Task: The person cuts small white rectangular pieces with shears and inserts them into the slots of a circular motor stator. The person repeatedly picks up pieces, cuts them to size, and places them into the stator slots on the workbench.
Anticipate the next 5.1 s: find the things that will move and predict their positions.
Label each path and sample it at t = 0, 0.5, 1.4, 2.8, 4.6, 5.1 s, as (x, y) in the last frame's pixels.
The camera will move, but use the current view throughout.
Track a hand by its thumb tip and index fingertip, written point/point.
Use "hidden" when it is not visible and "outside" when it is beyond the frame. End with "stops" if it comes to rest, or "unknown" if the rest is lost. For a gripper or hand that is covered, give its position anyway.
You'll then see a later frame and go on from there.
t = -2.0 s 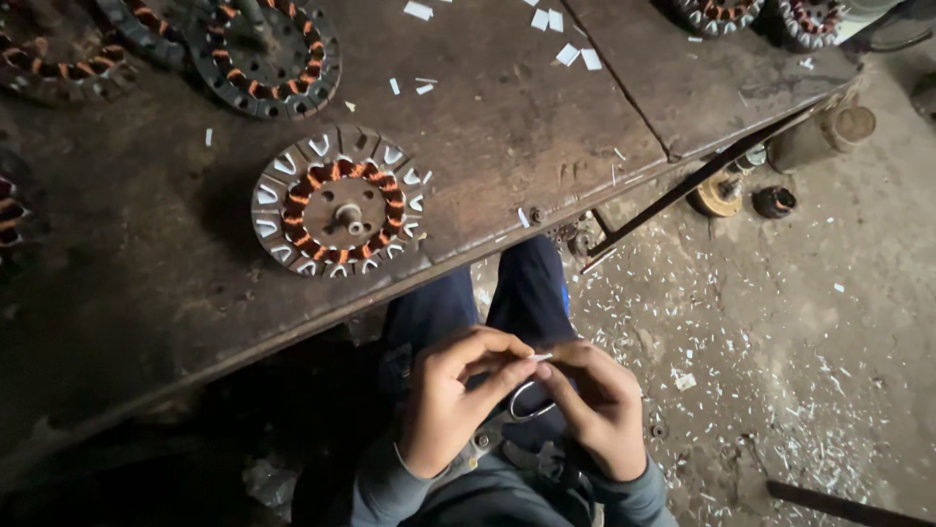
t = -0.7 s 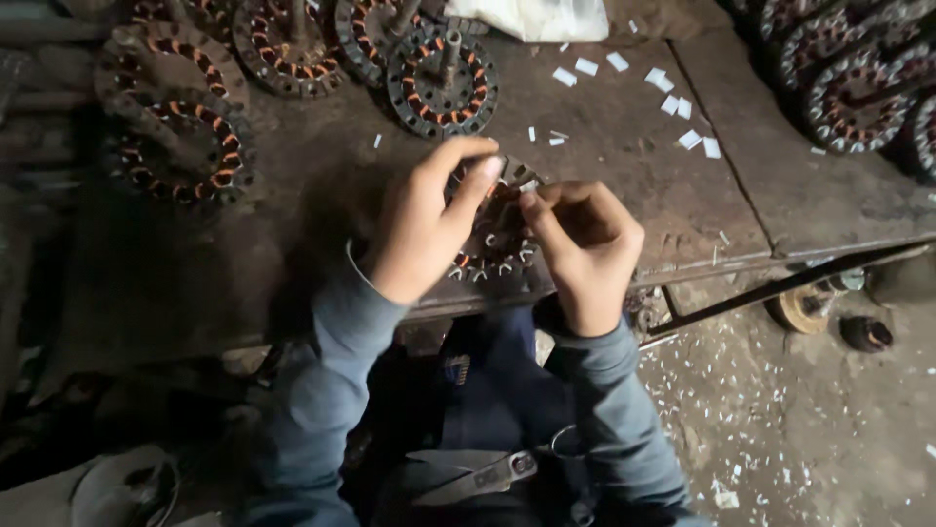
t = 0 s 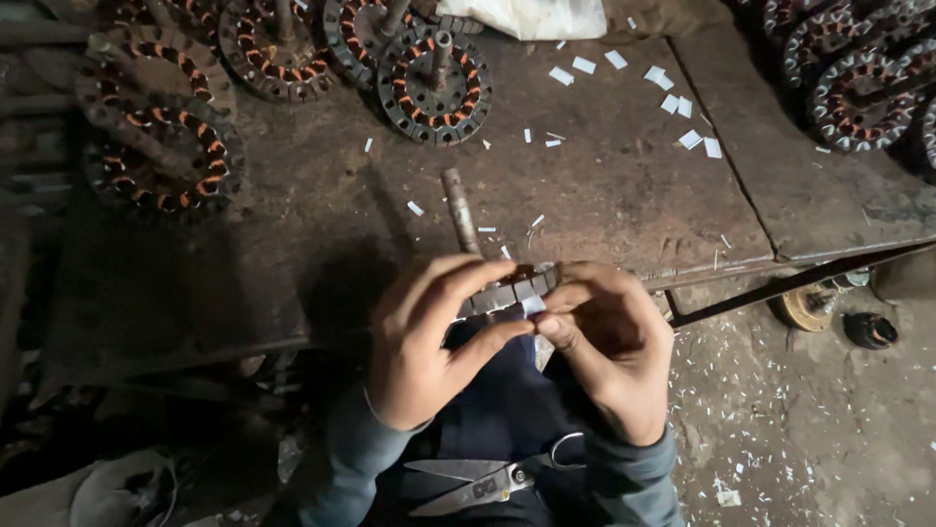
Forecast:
copper-wound stator with white slot liners: (502, 297) (511, 336) (934, 200) hidden hidden hidden
copper-wound stator with shaft: (164, 161) (164, 161) (164, 161) (164, 161) (492, 255) (503, 248)
small white insulation piece: (532, 305) (531, 325) hidden hidden hidden hidden
left hand: (521, 325)/(499, 265) (526, 357)/(516, 316) (512, 300)/(511, 250) (430, 92)/(395, 33) (436, 234)/(471, 216) (467, 213)/(489, 206)
right hand: (543, 322)/(563, 272) (555, 337)/(561, 302) outside unknown

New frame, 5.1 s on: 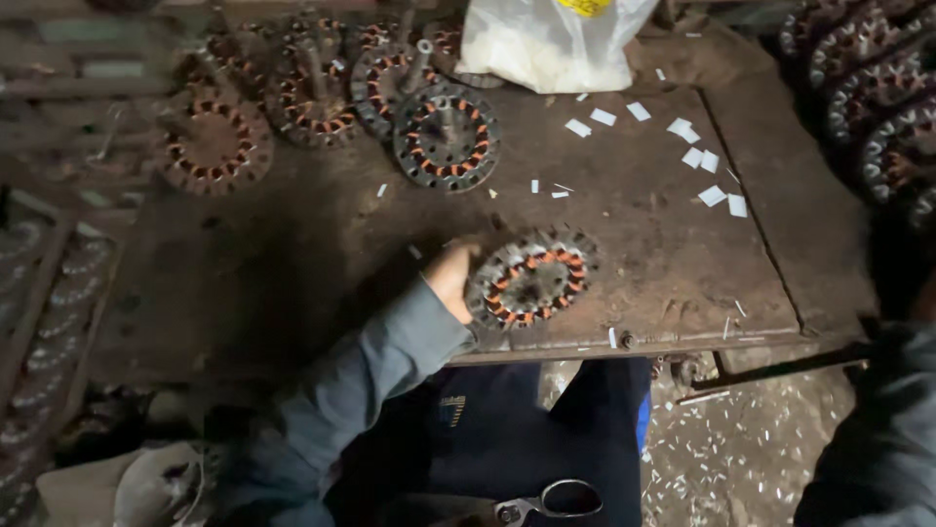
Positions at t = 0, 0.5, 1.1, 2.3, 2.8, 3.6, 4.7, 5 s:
large metal shears: (509, 511) (509, 511) (493, 516) outside (596, 479) (478, 416) outside outside
small white insulation piece: (712, 196) (712, 196) (712, 196) hidden (554, 439) (422, 385) (442, 406) (551, 440)
left hand: (499, 245)/(520, 240) (488, 206)/(504, 208) (605, 270)/(614, 250) (717, 346)/(720, 290) (561, 448)/(565, 419) (407, 397)/(407, 379) (425, 418)/(426, 403) (534, 447)/(545, 430)

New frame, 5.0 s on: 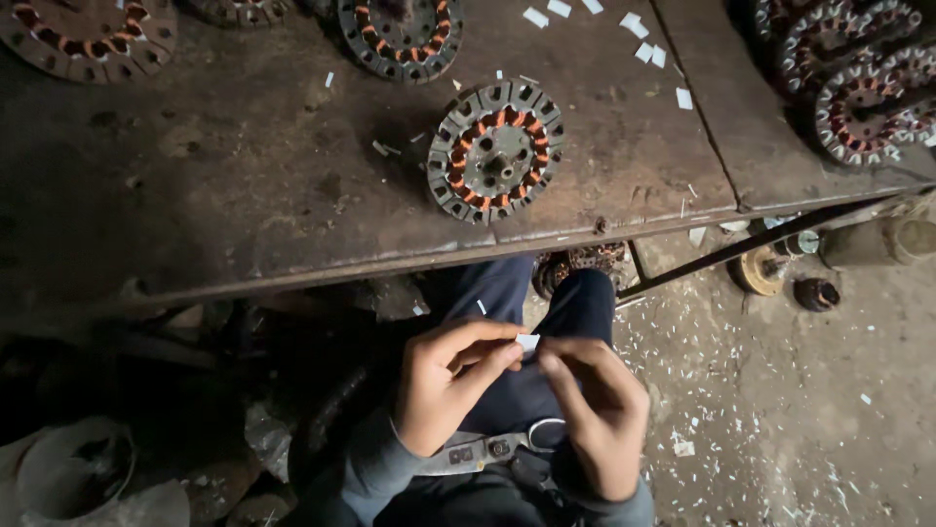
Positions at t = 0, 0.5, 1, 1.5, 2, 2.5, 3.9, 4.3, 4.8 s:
copper-wound stator with shaft: (496, 152) (496, 152) (496, 152) (525, 170) (543, 203) (535, 216) (488, 150) stops
large metal shears: (494, 449) (494, 449) (494, 449) (494, 449) (494, 449) (494, 449) (494, 449) (494, 449) (475, 441)
small white insulation piece: (526, 344) (481, 311) (469, 245) (511, 225) (558, 203) (551, 208) hidden hidden (480, 97)
small white insulation piece: (683, 98) (683, 98) (683, 98) (683, 98) (683, 98) (683, 98) (632, 152) (560, 215) (457, 305)
left hand: (512, 352)/(521, 335) (479, 326)/(469, 332) (469, 248)/(453, 246) (489, 154)/(501, 122) (527, 210)/(541, 168) (541, 221)/(528, 176) (513, 105)/(489, 32) (496, 151)/(466, 92) (449, 307)/(450, 292)
right hand: (549, 370)/(549, 355) (492, 319)/(493, 310) (486, 265)/(485, 242) (528, 168)/(536, 150) (555, 216)/(593, 184) (551, 222)/(583, 184) (626, 201)/(636, 163) (621, 271)/(619, 231) (542, 478)/(527, 422)

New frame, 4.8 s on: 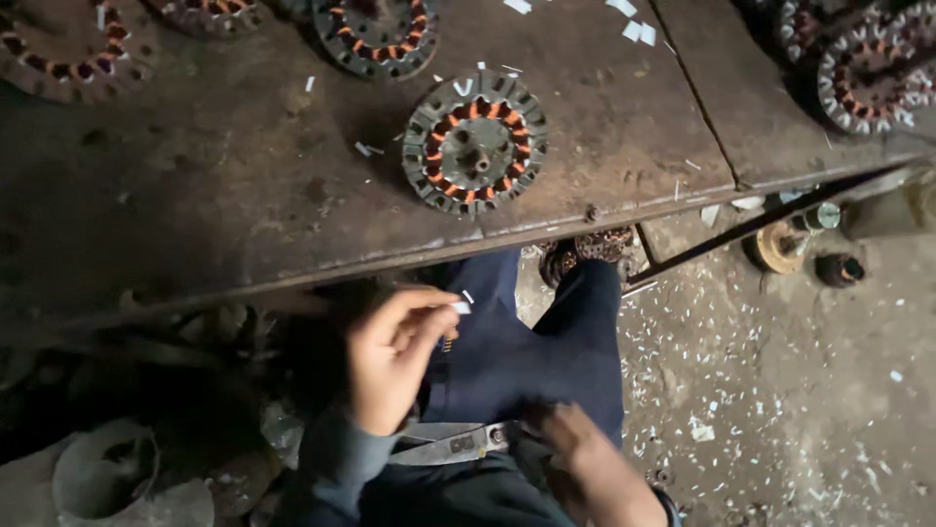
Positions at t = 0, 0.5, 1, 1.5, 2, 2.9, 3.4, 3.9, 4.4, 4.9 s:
copper-wound stator with shaft: (475, 145) (475, 145) (475, 145) (475, 145) (475, 145) (475, 145) (482, 140) (538, 190) (533, 206) (535, 220)
large metal shears: (486, 438) (507, 443) (425, 386) (455, 398) (473, 416) stops
small white insulation piece: (459, 307) (344, 318) (370, 359) (361, 366) (468, 341) (454, 267) (496, 224) (546, 174) (532, 203) hidden
left hand: (450, 313)/(450, 297) (349, 327)/(345, 302) (377, 373)/(363, 351) (375, 373)/(357, 354) (464, 349)/(464, 331) (471, 275)/(453, 273) (447, 153)/(442, 110) (508, 209)/(527, 157) (532, 227)/(525, 178) (544, 235)/(534, 191)
right hand: (554, 471)/(537, 417) (563, 481)/(563, 470) (437, 481)/(453, 405) (465, 430)/(494, 432) (523, 383)/(531, 361) (470, 291)/(478, 267) (474, 133)/(482, 118) (556, 201)/(574, 189) (558, 207)/(578, 167) (569, 216)/(591, 186)

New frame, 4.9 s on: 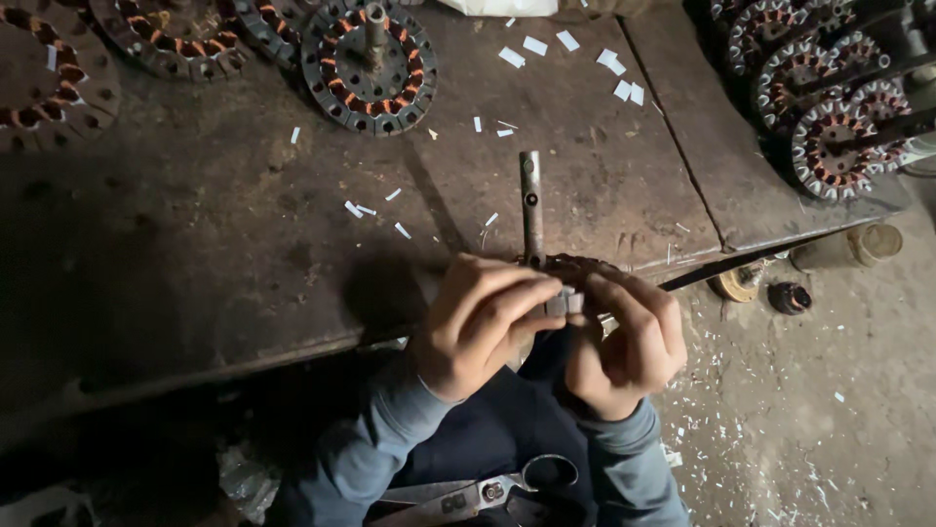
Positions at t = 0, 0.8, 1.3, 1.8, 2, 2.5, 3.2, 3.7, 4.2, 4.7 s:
copper-wound stator with shaft: (544, 297) (525, 182) (516, 208) stops
large metal shears: (483, 495) (483, 495) (483, 495) (483, 495) (481, 498) (511, 490) (444, 430) (482, 472) (482, 495) (482, 495)
small white insulation piece: (638, 94) (642, 117) (581, 234) (502, 387) (435, 376) (317, 385) (410, 411) (317, 404) (527, 404) (518, 394)
left hand: (558, 318)/(553, 280) (528, 184)/(481, 111) (478, 253)/(455, 224) (497, 398)/(499, 384) (435, 390)/(436, 364) (325, 395)/(319, 367) (394, 433)/(390, 410) (316, 418)/(298, 402) (506, 415)/(507, 398) (509, 402)/(503, 392)
right hand: (582, 298)/(606, 272) (631, 139)/(630, 128) (611, 279)/(614, 248) (529, 431)/(535, 408) (553, 519)/(535, 476) outside/(559, 510) (433, 464)/(463, 447) (504, 491)/(510, 482) (538, 405)/(538, 392) (528, 403)/(524, 397)

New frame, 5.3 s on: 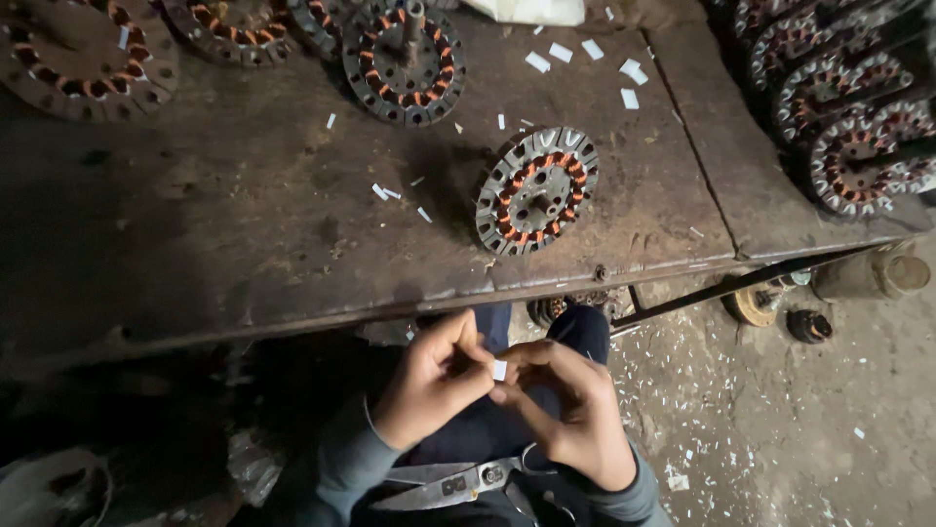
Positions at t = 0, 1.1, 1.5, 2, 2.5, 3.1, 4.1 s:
copper-wound stator with shaft: (537, 190) (573, 208) (577, 223) (577, 253) (597, 254) (516, 182) (528, 177)
small white insulation piece: (499, 370) (558, 266) (586, 217) hidden hidden hidden hidden
small white insulation piece: (630, 98) (630, 98) (630, 98) (630, 98) (630, 98) hidden (514, 340)
left hand: (496, 365)/(477, 361) (544, 241)/(561, 185) (536, 250)/(559, 193) (578, 267)/(576, 225) (591, 259)/(595, 218) (504, 154)/(495, 101) (515, 346)/(520, 336)
right hand: (500, 393)/(508, 367) (599, 218)/(607, 205) (573, 247)/(615, 194) (596, 266)/(622, 240) (620, 286)/(649, 244) (591, 175)/(615, 133) (565, 464)/(558, 425)

